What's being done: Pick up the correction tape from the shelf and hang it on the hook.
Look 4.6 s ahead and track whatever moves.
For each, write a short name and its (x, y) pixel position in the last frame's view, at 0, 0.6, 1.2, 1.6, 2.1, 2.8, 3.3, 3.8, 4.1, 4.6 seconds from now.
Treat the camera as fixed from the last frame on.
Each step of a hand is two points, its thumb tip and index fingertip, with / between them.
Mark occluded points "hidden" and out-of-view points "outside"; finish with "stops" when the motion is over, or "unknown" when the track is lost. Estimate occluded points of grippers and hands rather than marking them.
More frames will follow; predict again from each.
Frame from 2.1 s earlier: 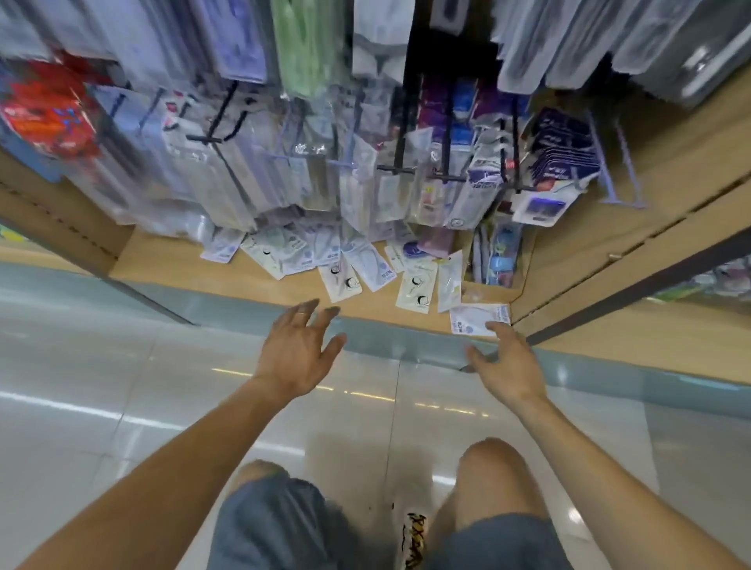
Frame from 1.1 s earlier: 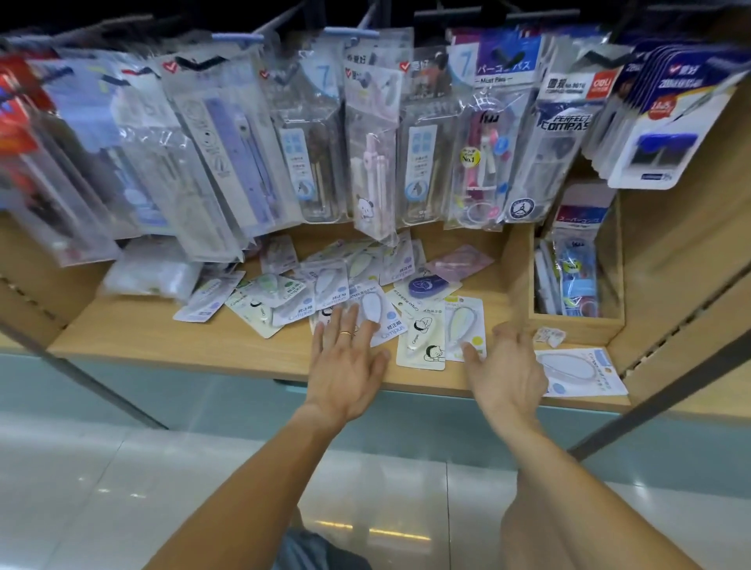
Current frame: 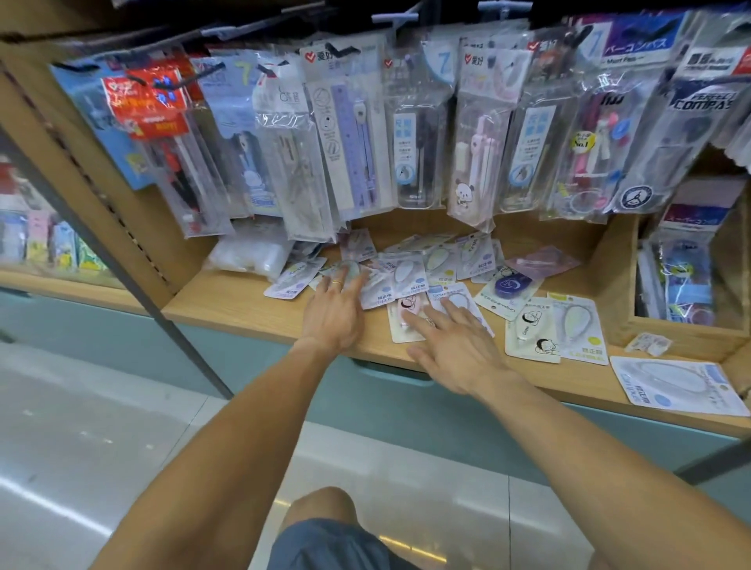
white correction tape on cream card: (532, 329) (532, 329) (532, 329) (532, 329) (532, 329) (532, 329) (532, 329) (536, 338) (540, 353) (473, 350)
pink correction tape on cream card: (407, 317) (407, 317) (407, 317) (407, 317) (407, 317) (435, 318) (447, 353) (478, 360) (480, 353) (473, 374)
white correction tape on cream card: (338, 292) (338, 292) (345, 297) (346, 316) (357, 329) (381, 371) (429, 385) (455, 384) (454, 374) (447, 372)
green correction tape pack: (338, 276) (311, 287) (307, 296) (297, 304) stops
left hand: (352, 300)/(363, 268) (271, 331)/(286, 313) (348, 318)/(340, 300) (353, 342)/(335, 322) (321, 328)/(317, 313) (360, 331)/(409, 343) (432, 330)/(475, 349) (484, 343)/(496, 349) (485, 336)/(498, 342) (499, 338)/(508, 345)
right hand: (410, 342)/(405, 305) (418, 346)/(427, 314) (420, 351)/(429, 319) (399, 366)/(418, 319) (385, 378)/(372, 371) (422, 363)/(421, 313) (469, 395)/(461, 381) (526, 385)/(531, 325) (562, 386)/(555, 355) (504, 362)/(502, 334)

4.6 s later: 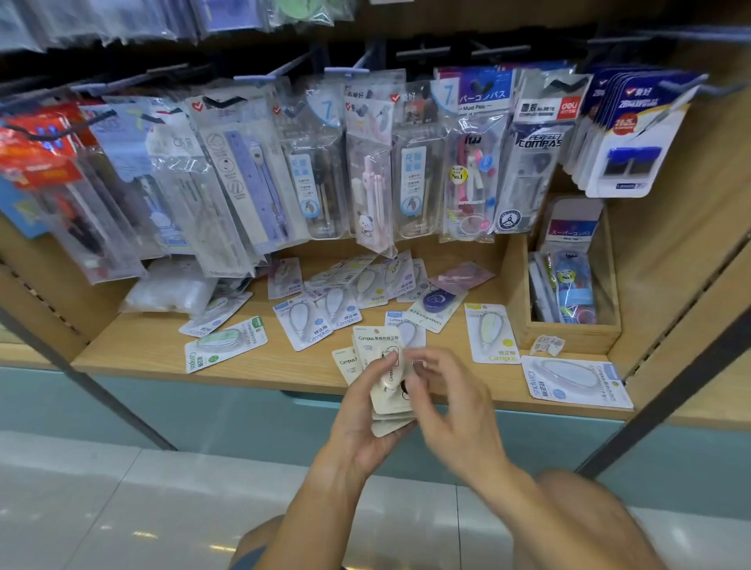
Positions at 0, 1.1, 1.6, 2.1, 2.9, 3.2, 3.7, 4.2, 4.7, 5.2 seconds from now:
purple correction tape on cream card: (437, 303) (440, 361) (406, 367) (505, 279) hidden hidden hidden hidden hidden hidden
white correction tape on cream card: (386, 370) (384, 380) (384, 391) (441, 285) hidden hidden hidden hidden hidden hidden
pink correction tape on cream card: (385, 394) hidden hidden (424, 199) hidden hidden hidden hidden hidden hidden
white correction tape on cream card: (366, 394) (354, 397) (362, 402) (395, 274) hidden hidden hidden hidden hidden hidden
left hand: (407, 356)/(419, 361) (397, 375)/(405, 373) (399, 365)/(417, 367) (554, 303)/(524, 278) unknown
right hand: (409, 379)/(406, 353) (449, 408)/(444, 394) (406, 410)/(411, 404) (518, 226)/(531, 219) unknown

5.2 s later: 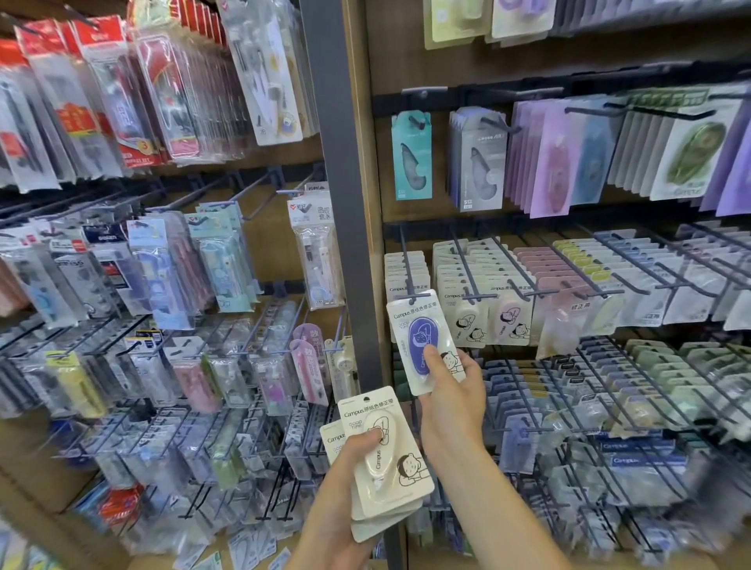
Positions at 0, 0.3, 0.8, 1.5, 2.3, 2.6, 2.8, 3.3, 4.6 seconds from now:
purple correction tape on cream card: (425, 342) (409, 326) (413, 317) stops
white correction tape on cream card: (385, 451) (379, 449) (401, 445) (505, 413) (481, 345) (478, 343) (479, 344) (467, 330) (467, 330)
pink correction tape on cream card: hidden hidden hidden (444, 453) (442, 449) (443, 447) (443, 442) (437, 442) (518, 319)
white correction tape on cream card: (356, 476) (349, 470) (360, 467) (404, 469) (396, 465) (394, 463) (388, 456) (384, 456) (449, 460)
left hand: (393, 440)/(415, 442) (387, 440)/(404, 429) (406, 429)/(420, 421) (454, 448)/(459, 439) (450, 449)/(452, 436) (455, 457)/(448, 437) (451, 454)/(436, 425) (443, 458)/(428, 430) (465, 440)/(462, 425)
right hand: (426, 349)/(443, 346) (403, 330)/(408, 337) (407, 401)/(416, 396) (501, 423)/(523, 401) (477, 354)/(498, 338) (469, 352)/(491, 335) (474, 351)/(493, 337) (468, 381)/(477, 386) (514, 331)/(521, 355)

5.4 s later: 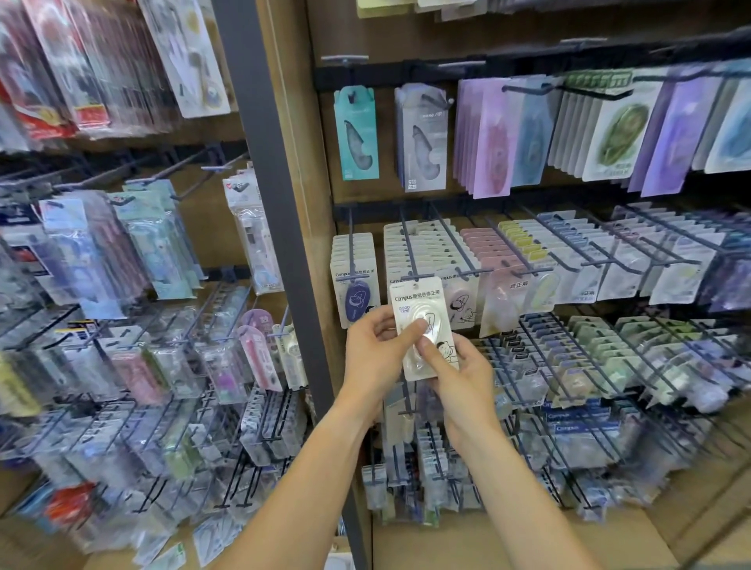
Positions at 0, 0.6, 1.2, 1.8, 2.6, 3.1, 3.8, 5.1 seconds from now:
white correction tape on cream card: (422, 328) (414, 308) hidden hidden hidden hidden hidden hidden
blue Campus correction tape pack: hidden hidden (338, 568) (338, 568) (338, 568) (338, 568) (338, 568) (273, 544)
blue Campus correction tape pack: hidden hidden hidden (123, 558) (182, 551) (191, 558) outside outside
blue Campus correction tape pack: hidden hidden hidden (142, 547) (209, 541) (218, 548) outside (247, 563)
left hand: (422, 325)/(413, 309) (415, 319)/(386, 317) outside outside (214, 547)/(212, 525) (219, 557)/(220, 546) outside outside/(214, 565)
right hand: (421, 340)/(423, 331) (408, 328)/(416, 347) outside outside (231, 557)/(243, 535) outside/(244, 557) outside/(276, 562) outside/(261, 568)

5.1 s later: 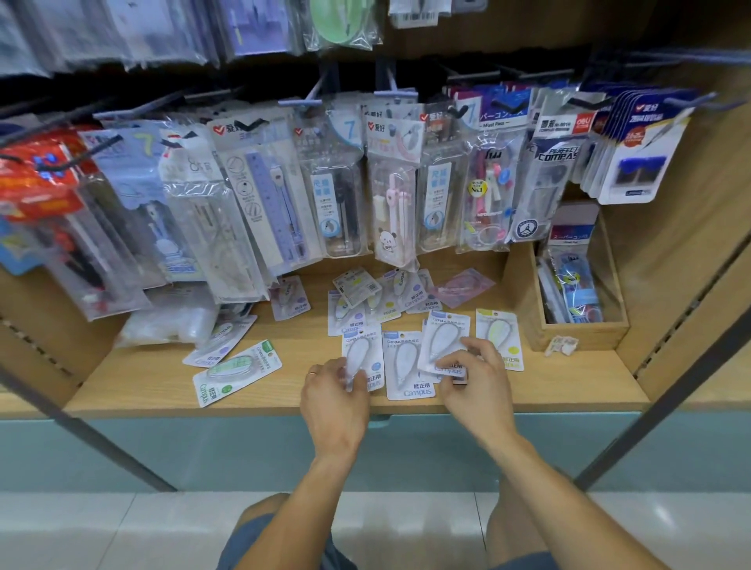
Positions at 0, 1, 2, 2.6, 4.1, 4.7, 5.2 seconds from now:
blue Campus correction tape pack: (444, 343) (440, 335) (428, 334) (419, 352) hidden hidden hidden
blue Campus correction tape pack: (437, 358) (441, 355) (409, 336) (409, 344) hidden hidden hidden
blue Campus correction tape pack: (363, 356) (395, 354) (397, 333) (402, 333) hidden hidden hidden
blue Campus correction tape pack: (406, 364) (410, 378) (389, 327) (398, 323) hidden hidden hidden
left hand: (360, 371)/(345, 364) (410, 368)/(384, 357) (419, 349)/(403, 317) (428, 387)/(392, 329) unknown
right hand: (447, 382)/(439, 371) (429, 342)/(448, 331) (428, 353)/(423, 321) (424, 386)/(427, 313) unknown

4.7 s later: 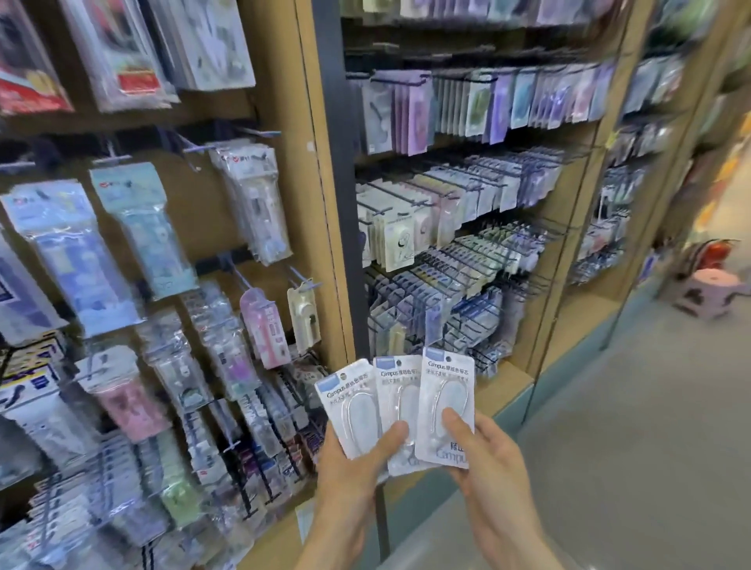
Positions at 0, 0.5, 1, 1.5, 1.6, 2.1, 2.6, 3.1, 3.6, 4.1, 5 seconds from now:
blue Campus correction tape pack: (446, 407) (591, 299) (584, 250) (574, 241) (581, 237) (538, 199) (511, 193) (514, 181) (514, 181) (514, 181) hidden
blue Campus correction tape pack: (402, 414) (494, 302) (511, 279) (519, 261) (533, 249) (530, 228) (523, 224) (529, 224) (542, 202) (533, 195) (515, 185)
blue Campus correction tape pack: (353, 411) (444, 321) (475, 302) (483, 280) (494, 267) (494, 245) (489, 241) (493, 243) (510, 241) (511, 242) (516, 241)
left hand: (414, 428)/(373, 396) (495, 319)/(451, 309) (511, 294)/(475, 290) (518, 275)/(483, 272) (529, 264)/(497, 260) (527, 241)/(496, 238) (522, 238)/(492, 238) (527, 240)/(500, 240) (525, 229)/(502, 234) (523, 234)/(503, 234) (531, 231)/(504, 236)
right hand: (444, 416)/(440, 408) (580, 311)/(570, 307) (571, 258)/(552, 267) (560, 254)/(549, 257) (571, 248)/(558, 252) (530, 208)/(523, 208) (502, 198)/(501, 205) (525, 220)/(511, 233) (534, 212)/(526, 212) (523, 202)/(519, 205) (526, 225)/(516, 231)

